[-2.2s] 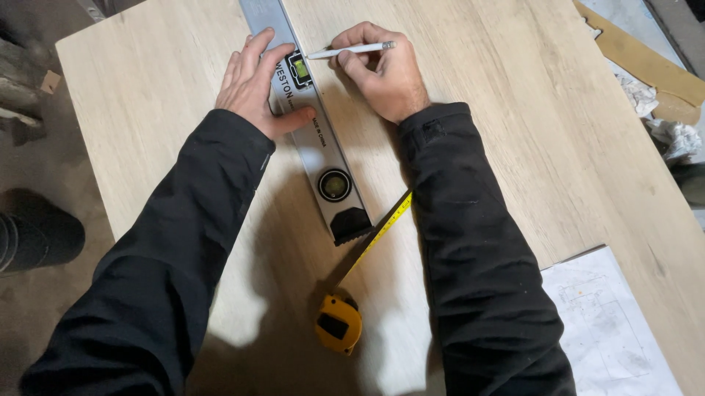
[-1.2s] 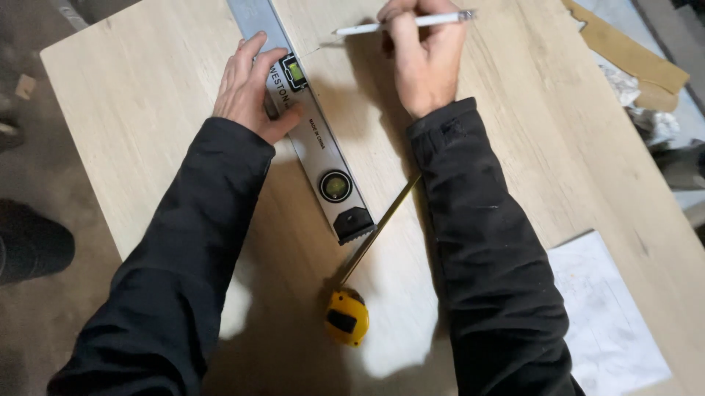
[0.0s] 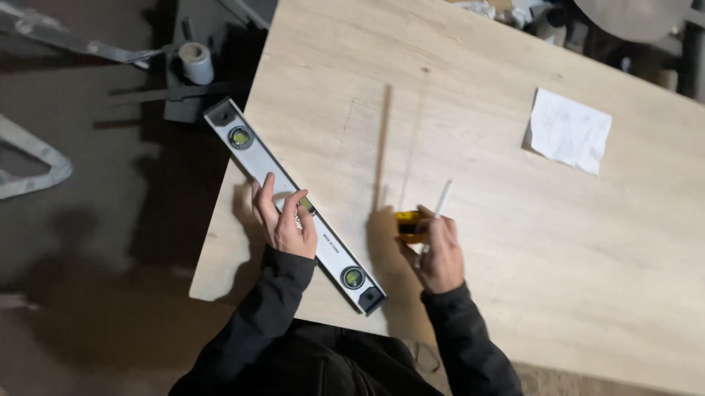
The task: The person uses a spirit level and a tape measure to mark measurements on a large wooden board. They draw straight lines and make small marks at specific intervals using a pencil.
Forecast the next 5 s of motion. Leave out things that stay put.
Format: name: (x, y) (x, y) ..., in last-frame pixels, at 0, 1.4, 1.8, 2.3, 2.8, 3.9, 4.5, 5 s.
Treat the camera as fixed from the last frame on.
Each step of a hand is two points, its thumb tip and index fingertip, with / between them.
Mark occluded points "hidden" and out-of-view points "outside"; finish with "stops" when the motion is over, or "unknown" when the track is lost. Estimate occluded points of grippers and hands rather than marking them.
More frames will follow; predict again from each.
silver spirit level: (297, 209) (296, 209) (296, 209) (296, 209) (296, 209) (296, 209) (296, 201) (349, 143)
white pencil: (434, 222) (382, 196) (385, 195) (386, 195) (378, 188) (380, 190) (422, 246) (359, 227)
yellow tape measure: (412, 227) (361, 199) (364, 199) (365, 198) (361, 192) (362, 192) (435, 203) (435, 203)
left hand: (297, 206)/(303, 192) (364, 141)/(381, 94) (367, 143)/(381, 94) (368, 145)/(381, 94) (367, 148)/(381, 97) (368, 149)/(382, 97) (325, 203)/(288, 151) (360, 151)/(365, 91)
right hand: (400, 239)/(419, 222) (352, 211)/(369, 194) (357, 209)/(375, 193) (359, 208)/(376, 192) (353, 195)/(368, 184) (355, 199)/(368, 188) (393, 244)/(411, 231) (329, 242)/(348, 227)

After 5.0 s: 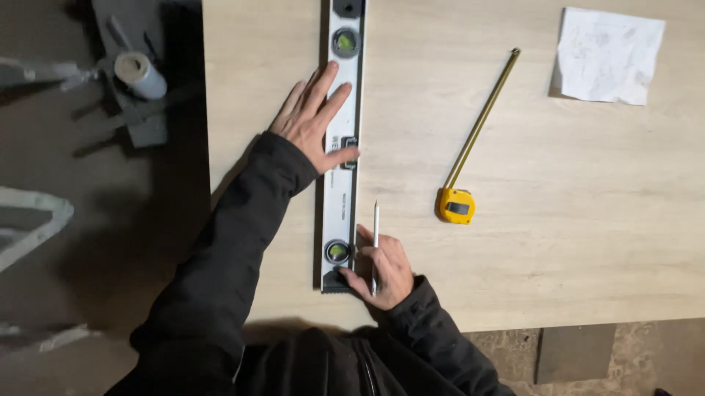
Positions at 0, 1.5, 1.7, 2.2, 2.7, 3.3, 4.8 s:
silver spirit level: (342, 152) (341, 257) (367, 282) stops
white pencil: (376, 247) (461, 186) (423, 177) (412, 148) (456, 115) (448, 149) (400, 195)
yellow tape measure: (456, 206) (444, 191) (453, 181) (429, 135) (427, 136) (422, 157) (421, 166)
left hand: (356, 156)/(345, 83) (328, 268)/(298, 242) (334, 245)/(319, 225) (318, 138)/(319, 143) (325, 154)/(318, 149) (323, 139)/(317, 138) (322, 144)/(317, 142)
right hand: (347, 271)/(363, 252) (433, 201)/(447, 193) (424, 197)/(425, 190) (431, 171)/(421, 163) (415, 149)/(437, 124) (412, 169)/(434, 158) (382, 178)/(383, 172)

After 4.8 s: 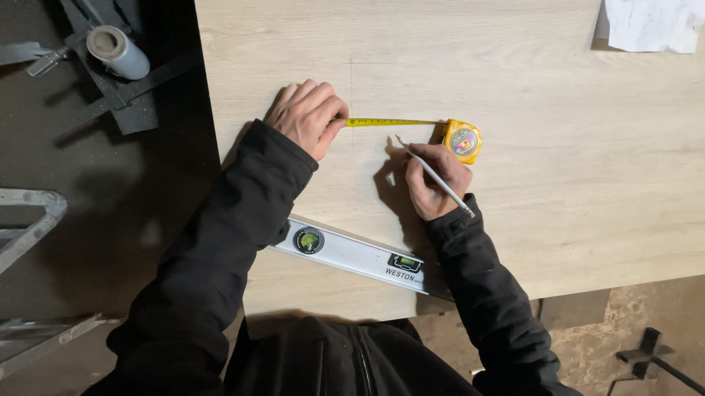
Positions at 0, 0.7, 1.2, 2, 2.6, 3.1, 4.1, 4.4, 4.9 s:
silver spirit level: (401, 271) (401, 271) (401, 271) (401, 271) (401, 271) (401, 271) (395, 268) (421, 224) (363, 147)
white pencil: (434, 175) (426, 167) (427, 169) (426, 168) (434, 178) (467, 159) (429, 289) (445, 257) (450, 211)
yellow tape measure: (462, 142) (462, 141) (462, 142) (462, 142) (463, 141) (454, 137) (284, 65) (288, 53) (288, 53)
left hand: (343, 122)/(338, 121) (342, 120)/(337, 120) (343, 122)/(337, 120) (342, 121)/(337, 120) (343, 123)/(338, 120) (347, 87)/(339, 87) (258, 47)/(242, 28) (351, 184)/(330, 159) (371, 132)/(375, 87)
right hand: (413, 157)/(414, 150) (402, 148)/(408, 140) (402, 150)/(406, 140) (401, 148)/(405, 140) (415, 153)/(419, 148) (435, 149)/(461, 125) (406, 293)/(421, 263) (412, 253)/(442, 235) (438, 179)/(425, 158)

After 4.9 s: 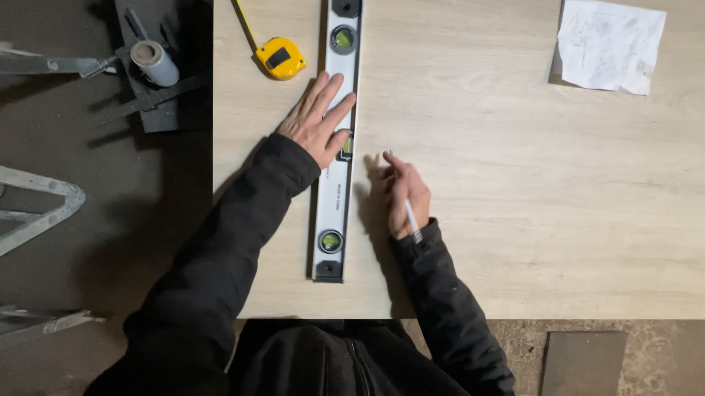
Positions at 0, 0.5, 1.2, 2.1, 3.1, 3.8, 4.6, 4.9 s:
silver spirit level: (337, 145) (336, 144) (344, 134) stops
white pencil: (408, 207) (433, 143) (430, 108) (425, 102) (412, 96) stops
left hand: (344, 132)/(349, 92) (341, 178)/(355, 89) (355, 158)/(360, 85) stops
right hand: (397, 174)/(388, 157) (423, 123)/(417, 115) (417, 101)/(414, 96) (414, 97)/(415, 94) (398, 93)/(398, 87) (398, 92)/(398, 87) (398, 93)/(397, 89) (400, 94)/(396, 98)

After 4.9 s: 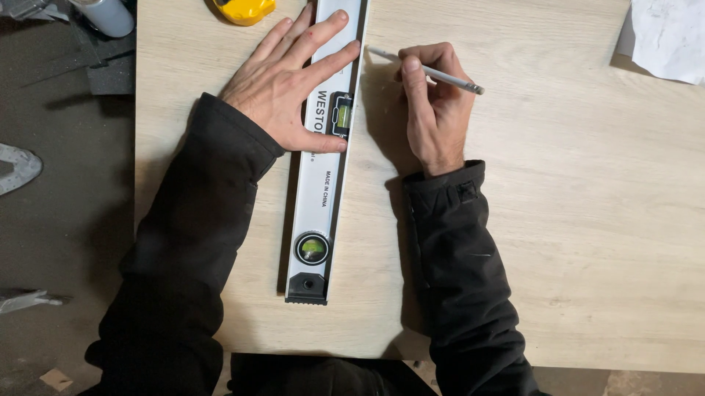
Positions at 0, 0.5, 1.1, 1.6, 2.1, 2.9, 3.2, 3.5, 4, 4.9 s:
silver spirit level: (331, 113) (332, 114) (333, 113) (329, 113) (415, 181) (541, 150) stops
white pencil: (425, 70) (439, 81) (422, 66) (469, 68) (459, 264) (389, 238) (357, 256) (385, 256) (442, 209) (441, 206)
left hand: (341, 147)/(355, 44) (341, 147)/(355, 45) (342, 147)/(355, 43) (337, 147)/(348, 44) (417, 221)/(429, 143) (228, 302)/(217, 254) (233, 293)/(226, 241) (254, 236)/(242, 177) (277, 142)/(254, 77) (272, 147)/(254, 85)
right hand: (408, 58)/(402, 65) (422, 64)/(413, 87) (405, 56)/(397, 49) (465, 50)/(438, 73) (409, 264)/(444, 241) (378, 239)/(379, 211) (338, 255)/(346, 235) (353, 263)/(363, 237) (406, 221)/(432, 192) (435, 218)/(434, 187)

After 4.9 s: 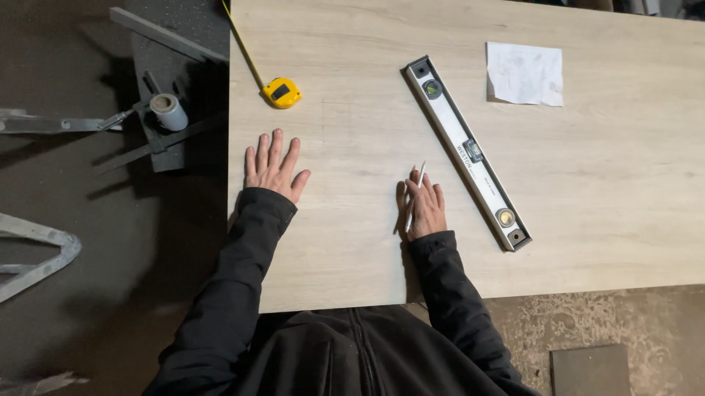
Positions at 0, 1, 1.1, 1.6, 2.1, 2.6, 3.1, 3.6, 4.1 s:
right hand: (413, 202)/(407, 182) (421, 206)/(418, 176) stops

